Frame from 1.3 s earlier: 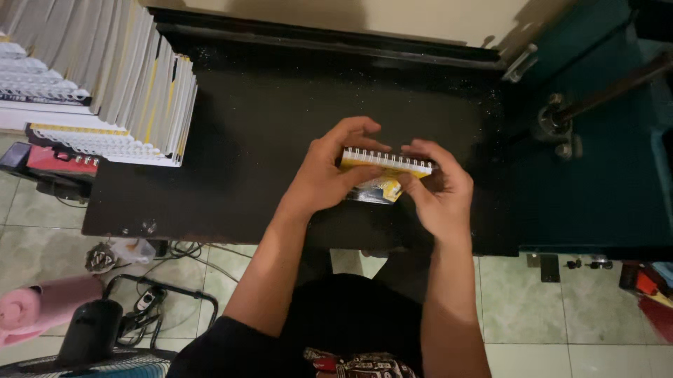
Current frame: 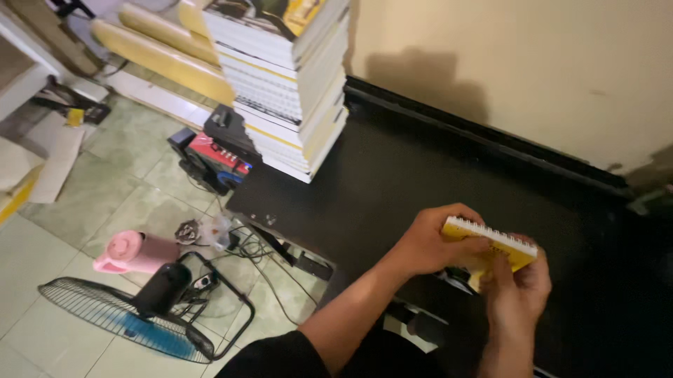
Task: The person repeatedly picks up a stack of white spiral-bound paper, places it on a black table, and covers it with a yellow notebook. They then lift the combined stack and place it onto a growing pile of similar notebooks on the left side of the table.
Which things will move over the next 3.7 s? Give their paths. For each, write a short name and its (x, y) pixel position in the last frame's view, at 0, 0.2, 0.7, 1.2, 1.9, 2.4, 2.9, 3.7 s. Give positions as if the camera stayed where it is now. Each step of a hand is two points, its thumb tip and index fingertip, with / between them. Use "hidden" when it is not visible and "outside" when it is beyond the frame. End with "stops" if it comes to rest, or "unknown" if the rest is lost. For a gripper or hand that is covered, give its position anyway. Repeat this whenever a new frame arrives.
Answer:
bundle of yellow spiral-bound notebooks: (486, 252) (480, 244) (451, 229) outside outside outside outside outside
left hand: (486, 245)/(483, 235) (474, 229)/(462, 218) (473, 285)/(435, 236) (389, 114)/(344, 10) (344, 11)/outside (345, 8)/outside (345, 18)/outside (370, 18)/outside
right hand: (499, 261)/(509, 249) (478, 270)/(486, 250) (434, 279)/(453, 264) (437, 262)/(434, 248) (449, 266)/(446, 253) (449, 264)/(446, 255) (451, 265)/(447, 254) (439, 260)/(437, 252)

